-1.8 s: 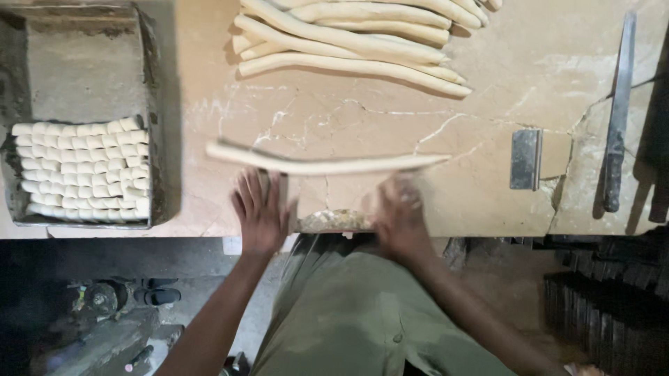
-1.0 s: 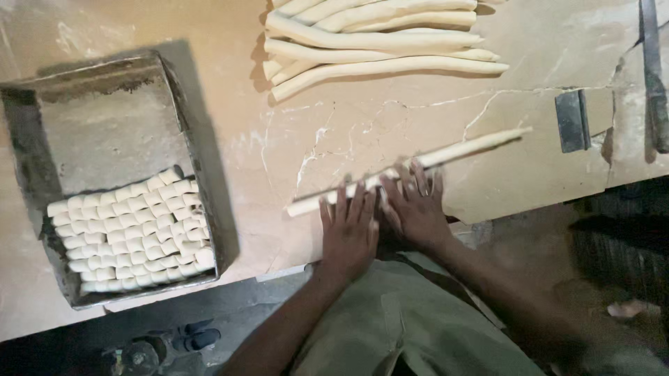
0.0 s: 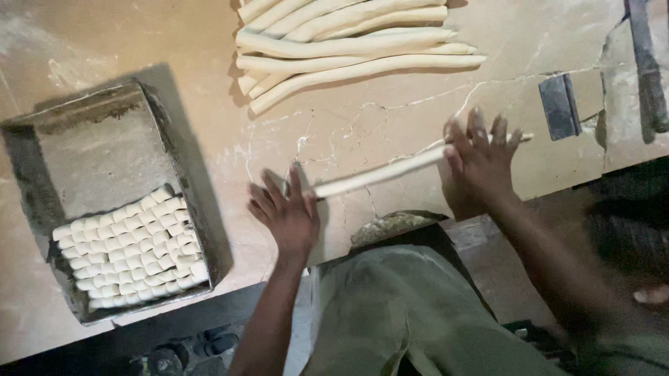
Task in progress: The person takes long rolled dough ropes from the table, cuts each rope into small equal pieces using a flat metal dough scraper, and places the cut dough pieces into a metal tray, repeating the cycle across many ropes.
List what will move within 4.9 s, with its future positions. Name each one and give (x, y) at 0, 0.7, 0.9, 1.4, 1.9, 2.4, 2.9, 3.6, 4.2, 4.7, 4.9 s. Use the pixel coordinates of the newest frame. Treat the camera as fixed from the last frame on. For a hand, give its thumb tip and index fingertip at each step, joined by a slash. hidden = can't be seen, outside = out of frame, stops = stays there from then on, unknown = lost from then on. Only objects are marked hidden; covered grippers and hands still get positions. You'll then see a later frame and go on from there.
long dough rope: (395, 170) (400, 194) (392, 158) (391, 175) (394, 180) (398, 177) (394, 180) (402, 175) (394, 177) stops
flat metal dough scraper: (559, 107) (559, 107) (559, 107) (559, 107) (557, 86) (301, 224) (295, 203) (344, 194) (401, 179) (438, 169) (445, 168)
left hand: (310, 195)/(292, 170) (361, 238)/(335, 215) (351, 169)/(333, 144) (308, 219)/(285, 196) (362, 201)/(364, 177) (274, 221)/(268, 205) (294, 214)/(291, 192) (338, 203)/(332, 177) (369, 195)/(366, 174) (400, 188)/(395, 166) (413, 187)/(409, 165)
right hand: (449, 151)/(454, 121) (470, 209)/(475, 173) (452, 141)/(468, 101) (476, 184)/(482, 143) (544, 96)/(567, 85) (324, 239)/(319, 212) (322, 216)/(319, 188) (364, 205)/(362, 177) (402, 196)/(404, 166) (437, 189)/(442, 163) (449, 187)/(452, 162)

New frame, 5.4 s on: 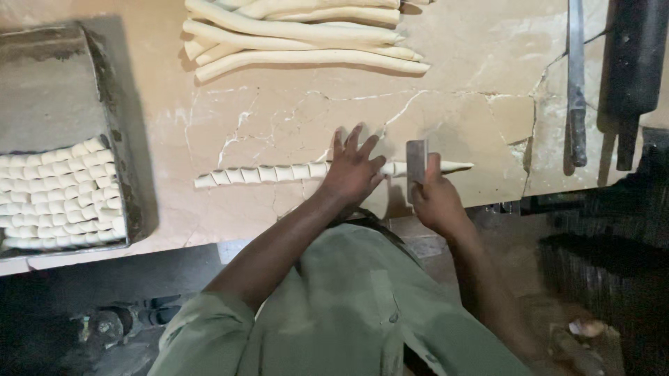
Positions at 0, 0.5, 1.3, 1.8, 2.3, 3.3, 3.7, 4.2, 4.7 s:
long dough rope: (330, 170) (329, 170) (338, 166) (324, 170) (326, 172) (339, 171) (312, 172) (321, 175) (319, 172)
flat metal dough scraper: (416, 165) (448, 165) (478, 109) (473, 98) (429, 104) (221, 179) (433, 125) (493, 59) (493, 59)
tiny dough piece: hidden hidden hidden hidden hidden hidden hidden (384, 145) (449, 132)
left hand: (383, 180)/(384, 160) (409, 179)/(410, 162) (205, 136)/(196, 118) (206, 204)/(192, 173) (207, 197)/(202, 180) (201, 184)/(199, 172) (192, 157)/(187, 151) (383, 151)/(382, 139) (445, 140)/(448, 125)
right hand: (411, 187)/(421, 164) (439, 182)/(454, 162) (469, 128)/(490, 137) (435, 111)/(464, 105) (414, 103)/(454, 92) (231, 185)/(232, 149) (428, 128)/(445, 115) (459, 180)/(461, 167) (463, 138)/(458, 123)

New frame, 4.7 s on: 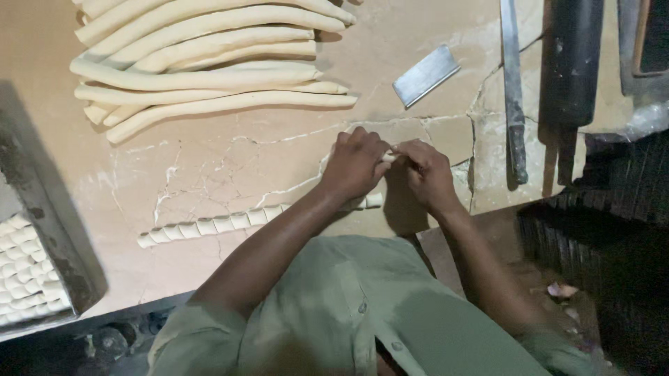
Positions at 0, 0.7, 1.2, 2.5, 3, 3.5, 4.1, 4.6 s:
long dough rope: (259, 216) (259, 216) (259, 216) (194, 240) (244, 221) (102, 215) outside outside
tiny dough piece: (388, 157) (381, 153) (376, 151) stops
left hand: (384, 168)/(384, 152) (388, 141)/(390, 134) (221, 179)/(215, 167) (61, 242)/(55, 220) (212, 242)/(196, 212) (121, 214)/(109, 197) (32, 219)/(14, 191) (148, 215)/(126, 181)
right hand: (404, 161)/(396, 148) (394, 142)/(392, 132) (397, 158)/(396, 127) (185, 248)/(188, 226) (256, 230)/(244, 200) (148, 209)/(144, 191) (70, 195)/(68, 185) (226, 229)/(219, 206)

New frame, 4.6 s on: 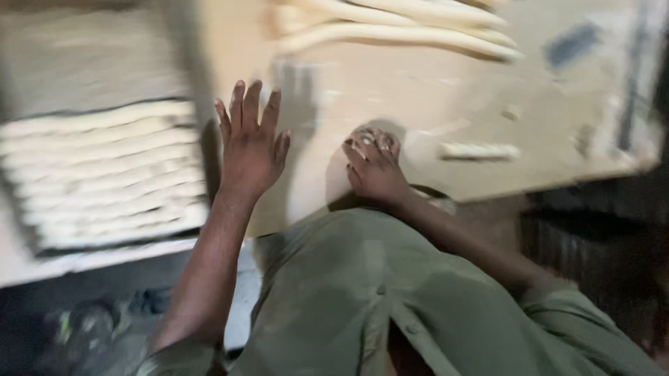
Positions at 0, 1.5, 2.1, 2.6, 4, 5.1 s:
long dough rope: (402, 34) (396, 35) (386, 70) (392, 152) (399, 156) (383, 164)
short strip of cut dough: (479, 153) (27, 103) (35, 99) stops
left hand: (291, 142)/(279, 100) (106, 96)/(94, 76) (391, 83)/(390, 42) (393, 171)/(387, 141) (326, 200)/(303, 174) (380, 204)/(364, 173)
right hand: (353, 172)/(351, 147) (295, 36)/outside (468, 134)/(479, 107) (401, 169)/(404, 134) (457, 176)/(465, 143) (537, 71)/(589, 57)

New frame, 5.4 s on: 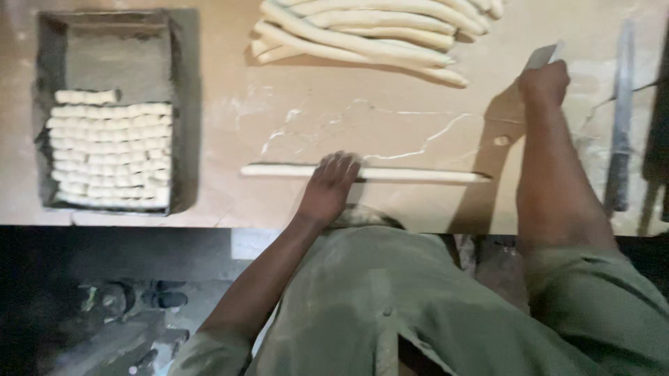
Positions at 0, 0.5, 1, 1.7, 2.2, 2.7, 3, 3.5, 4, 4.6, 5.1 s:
long dough rope: (366, 173) (360, 174) (349, 173) (359, 174) (353, 174) (361, 175) (358, 175) (355, 175) (360, 174) (350, 175) (350, 175)
flat metal dough scraper: (542, 59) (284, 200) (278, 168) (336, 169) (368, 172) (395, 177) (404, 180) (434, 181) (466, 177) (502, 190) (502, 190)
small round dough lump: hidden hidden hidden hidden hidden hidden hidden hidden hidden (502, 174) (534, 65)
left hand: (344, 181)/(354, 160) (256, 186)/(255, 166) (270, 183)/(269, 162) (302, 183)/(305, 165) (331, 186)/(337, 164) (361, 188)/(363, 166) (377, 189)/(379, 164) (406, 190)/(410, 165) (435, 189)/(438, 169) (483, 187)/(483, 177) (407, 112)/(408, 104)
right hand: (524, 57)/(534, 62) (300, 218)/(297, 191) (291, 191)/(297, 160) (335, 190)/(343, 162) (365, 193)/(373, 165) (393, 195)/(403, 173) (407, 198)/(419, 175) (437, 199)/(448, 176) (463, 197)/(478, 177) (493, 182)/(498, 175) (526, 80)/(527, 70)

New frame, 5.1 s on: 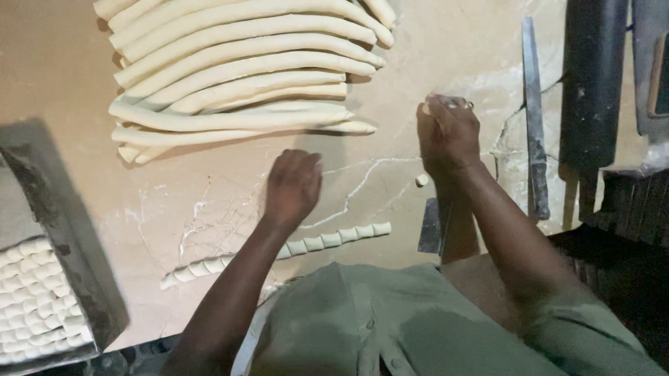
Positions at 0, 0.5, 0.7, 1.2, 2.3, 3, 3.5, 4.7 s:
long dough rope: (280, 251) (280, 251) (274, 248) (236, 227) outside stops
short strip of cut dough: hidden hidden hidden (331, 245) (331, 245) (270, 257) outside hidden
small round dough lump: (429, 108) (378, 134) (361, 142) (286, 194) (286, 194) (286, 194) (286, 194) hidden
left hand: (317, 168)/(316, 159) (134, 230)/(130, 223) (173, 257)/(147, 240) (210, 244)/(205, 222) (116, 173)/(113, 163) (272, 251)/(275, 232) (42, 257)/(11, 226) (64, 221)/(29, 187)
right hand: (429, 109)/(428, 98) (425, 116)/(433, 86) (364, 155)/(376, 121) (247, 239)/(241, 219) (219, 275)/(209, 261) (307, 242)/(296, 229) (72, 249)/(48, 234) (215, 121)/(228, 81)

